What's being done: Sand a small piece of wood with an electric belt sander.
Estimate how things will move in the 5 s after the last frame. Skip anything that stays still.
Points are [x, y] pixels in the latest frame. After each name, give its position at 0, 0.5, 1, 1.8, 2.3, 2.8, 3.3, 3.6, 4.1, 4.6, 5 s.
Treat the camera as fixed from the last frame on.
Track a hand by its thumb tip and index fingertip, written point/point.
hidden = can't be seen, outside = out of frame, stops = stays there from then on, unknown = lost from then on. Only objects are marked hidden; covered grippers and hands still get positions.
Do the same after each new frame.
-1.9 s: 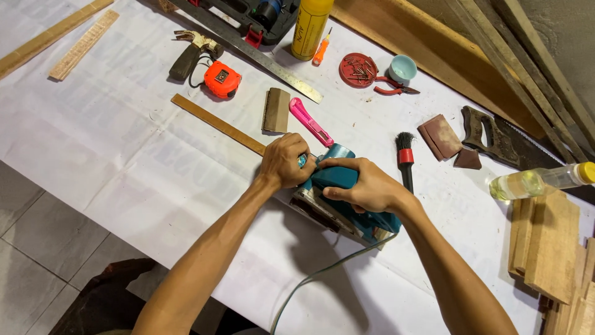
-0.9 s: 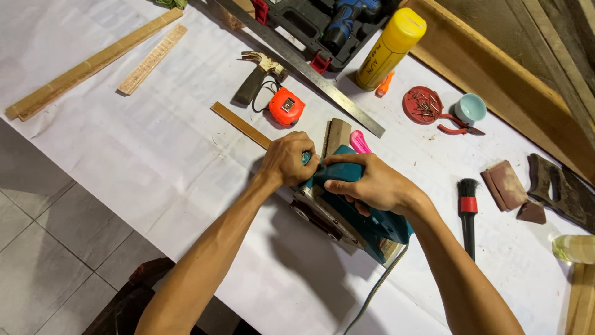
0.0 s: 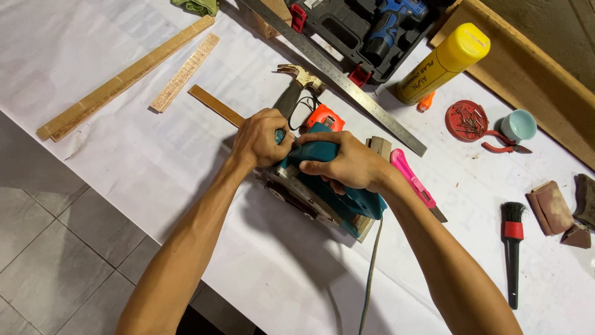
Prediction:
teal electric belt sander: [324, 184] [393, 236] [460, 291] [323, 193] [266, 153] [273, 155] [350, 215] [400, 245] [331, 208] [267, 145] [230, 127]
left hand: [289, 137]/[282, 136] [358, 181]/[347, 179] [419, 225]/[407, 223] [294, 141]/[287, 140] [238, 110]/[233, 109] [240, 115]/[233, 114] [317, 164]/[307, 162] [365, 188]/[354, 184] [299, 156]/[288, 153] [241, 106]/[233, 106] [203, 92]/[196, 91]
right hand: [300, 170]/[297, 146] [384, 228]/[372, 197] [458, 297]/[442, 254] [300, 181]/[300, 154] [230, 137]/[236, 115] [238, 146]/[241, 120] [333, 212]/[326, 180] [389, 247]/[379, 210] [310, 203]/[307, 171] [232, 131]/[236, 108] [188, 113]/[196, 90]

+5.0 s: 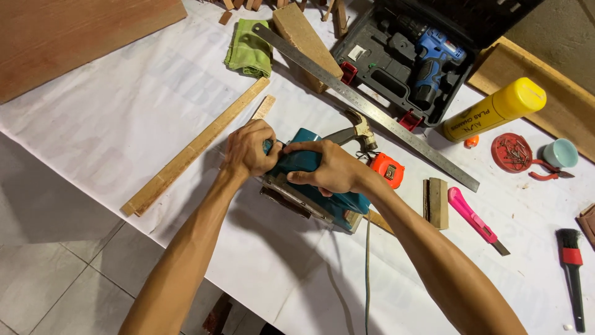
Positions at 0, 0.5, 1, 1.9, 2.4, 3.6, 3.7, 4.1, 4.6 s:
teal electric belt sander: [312, 181] [341, 193] [426, 250] [496, 284] [412, 226] [433, 243] [477, 272] outside outside
left hand: [277, 147]/[270, 146] [294, 158]/[287, 158] [348, 190]/[340, 191] [399, 204]/[389, 203] [349, 173]/[339, 174] [362, 156]/[351, 153] [390, 166]/[381, 164] [543, 259]/[526, 246] outside
right hand: [289, 181]/[285, 154] [312, 195]/[306, 167] [385, 237]/[371, 206] [443, 255]/[424, 223] [377, 211]/[367, 182] [387, 210]/[379, 177] [420, 227]/[411, 191] outside/[579, 302] outside

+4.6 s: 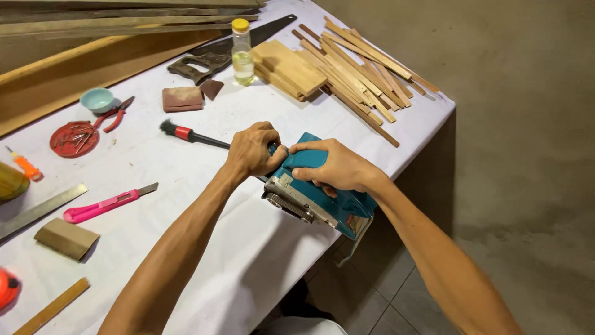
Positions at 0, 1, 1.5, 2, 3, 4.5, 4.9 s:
teal electric belt sander: [316, 186] [344, 59] [339, 62] [347, 79] [258, 212] stops
thin brown wooden strip: [51, 309] hidden hidden hidden [69, 314] [15, 309] outside
left hand: [281, 148]/[274, 149] [294, 117]/[286, 121] [293, 120]/[288, 122] [296, 135]/[291, 114] outside/[8, 326] outside outside
right hand: [294, 176]/[289, 156] [315, 105]/[305, 110] [312, 111]/[305, 112] [315, 118]/[324, 91] [84, 292]/[57, 275] [16, 267]/outside outside

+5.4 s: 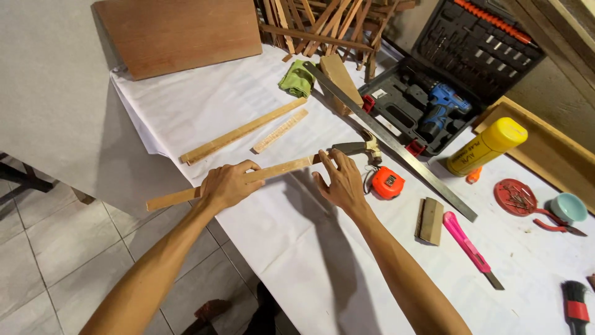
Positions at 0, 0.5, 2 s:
thin brown wooden strip: [237, 181] [239, 131] [245, 132]
left hand: [262, 184]/[257, 175] [259, 126]/[254, 122] [268, 121]/[264, 117]
right hand: [316, 171]/[322, 150] [299, 130]/[306, 109] [290, 122]/[294, 106]

